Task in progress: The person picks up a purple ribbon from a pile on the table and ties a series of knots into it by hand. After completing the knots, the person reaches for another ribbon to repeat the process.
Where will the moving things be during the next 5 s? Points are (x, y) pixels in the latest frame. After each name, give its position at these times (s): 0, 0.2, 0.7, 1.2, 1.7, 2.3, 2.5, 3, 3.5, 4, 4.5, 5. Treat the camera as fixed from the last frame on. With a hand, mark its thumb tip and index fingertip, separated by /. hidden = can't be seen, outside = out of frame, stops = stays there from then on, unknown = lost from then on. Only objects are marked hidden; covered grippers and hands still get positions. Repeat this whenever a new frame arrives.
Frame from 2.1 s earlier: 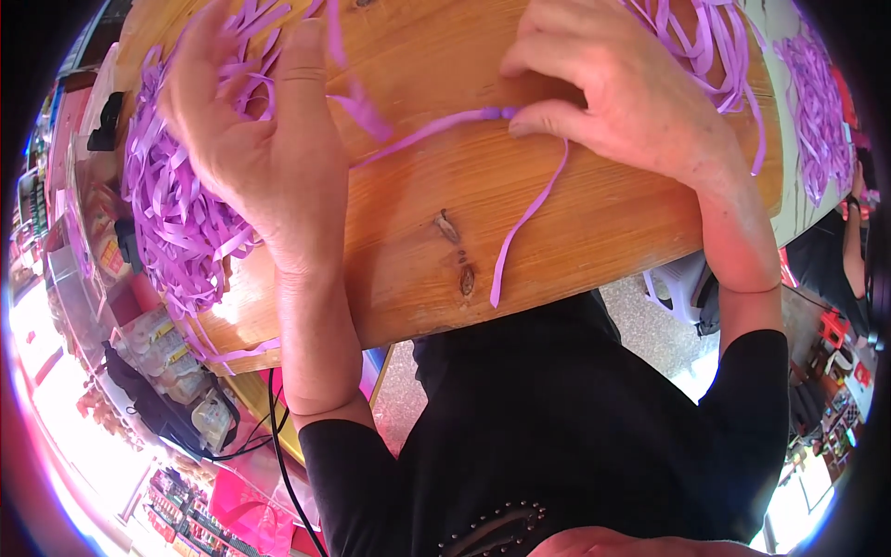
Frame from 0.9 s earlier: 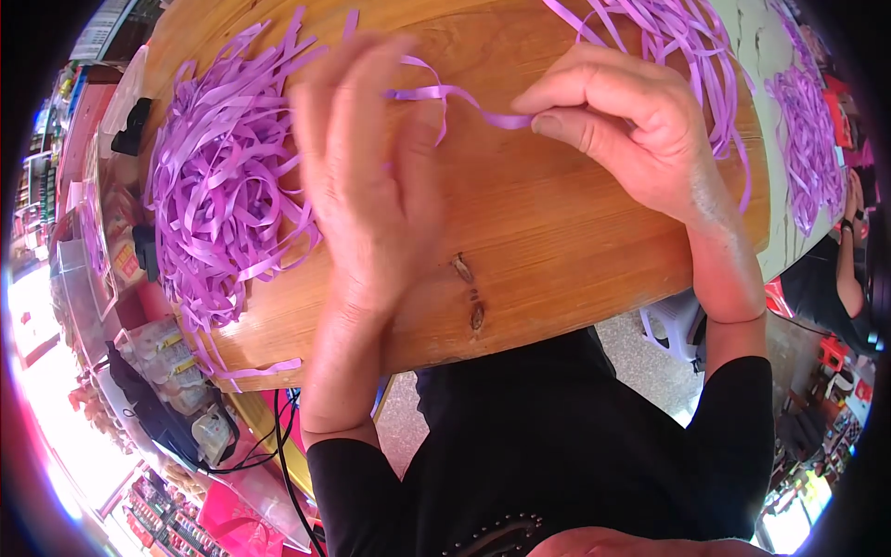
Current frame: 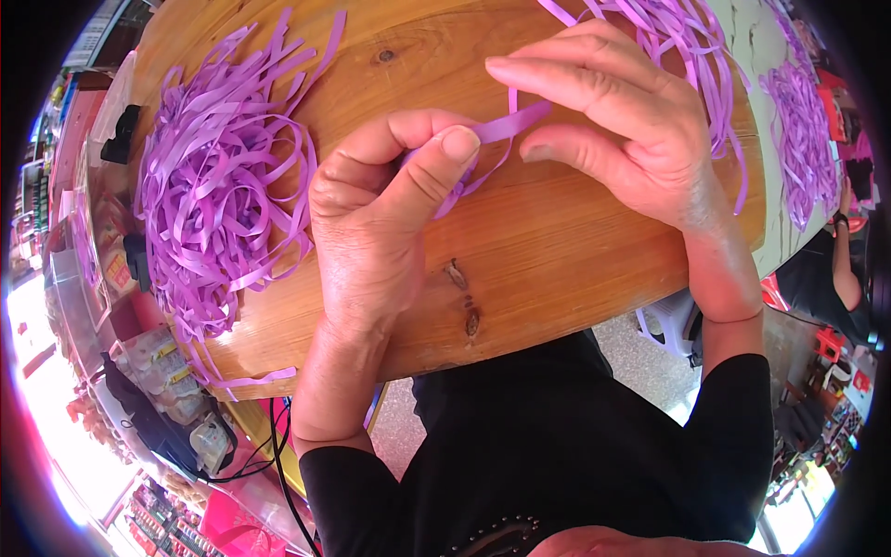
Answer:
purple ribbon strand: (466, 174) (469, 172) (466, 181) (489, 111) (489, 123) (505, 139) (483, 189) (498, 199) (499, 195) (504, 193) (490, 193) (457, 204)
left hand: (457, 139)/(461, 125) (452, 136)/(458, 124) (471, 134)/(468, 116) (493, 146)/(489, 124) (496, 145)/(493, 130) (486, 141)/(503, 121) (471, 137)/(483, 119) (485, 143)/(496, 138) (481, 143)/(492, 125) (480, 145)/(492, 120) (487, 147)/(497, 122) (455, 136)/(463, 118)
right hand: (535, 131)/(501, 71) (549, 138)/(530, 89) (533, 184)/(503, 169) (531, 146)/(487, 108) (534, 142)/(511, 102) (540, 152)/(492, 105) (545, 144)/(500, 83) (545, 147)/(506, 93) (529, 143)/(525, 123) (533, 131)/(529, 127) (540, 135)/(522, 89) (570, 113)/(547, 45)

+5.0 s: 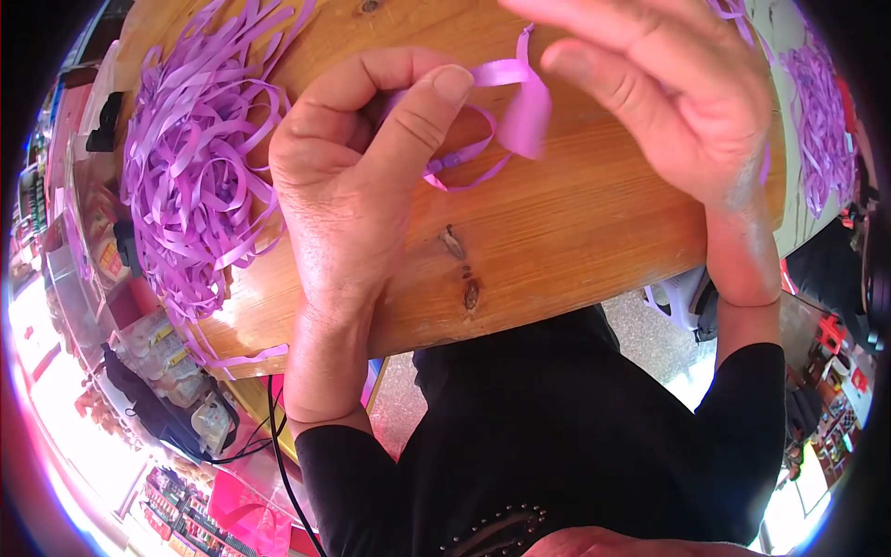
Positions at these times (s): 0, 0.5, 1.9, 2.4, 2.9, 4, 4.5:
purple ribbon strand: (448, 162) (455, 144) (442, 118) (489, 152) (479, 175) stops
left hand: (444, 83)/(455, 63) (431, 80)/(428, 65) (499, 92)/(494, 74) (485, 88)/(497, 62) (503, 102)/(505, 84) (481, 93)/(498, 59) (490, 92)/(498, 63)
right hand: (585, 53)/outside (543, 103)/(518, 40) (535, 108)/(504, 48) (541, 93)/(511, 41) (535, 109)/(518, 43) (548, 73)/(535, 42) (555, 102)/(539, 58)

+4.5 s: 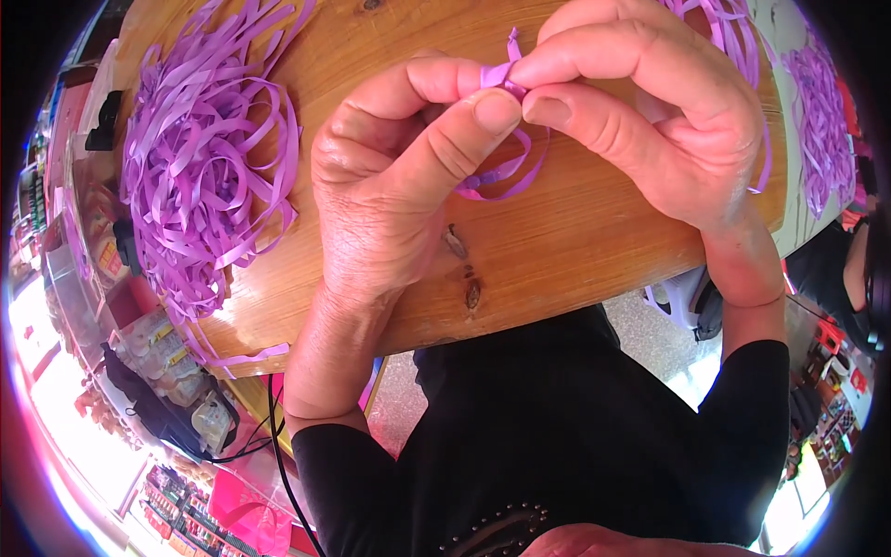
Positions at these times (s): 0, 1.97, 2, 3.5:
purple ribbon strand: (487, 177) (486, 194) (488, 194) (447, 189)
left hand: (496, 93)/(505, 64) (495, 96)/(496, 84) (490, 94)/(494, 82) (403, 68)/(420, 67)
right hand: (562, 105)/(548, 61) (587, 94)/(571, 74) (587, 93)/(572, 74) (570, 103)/outside

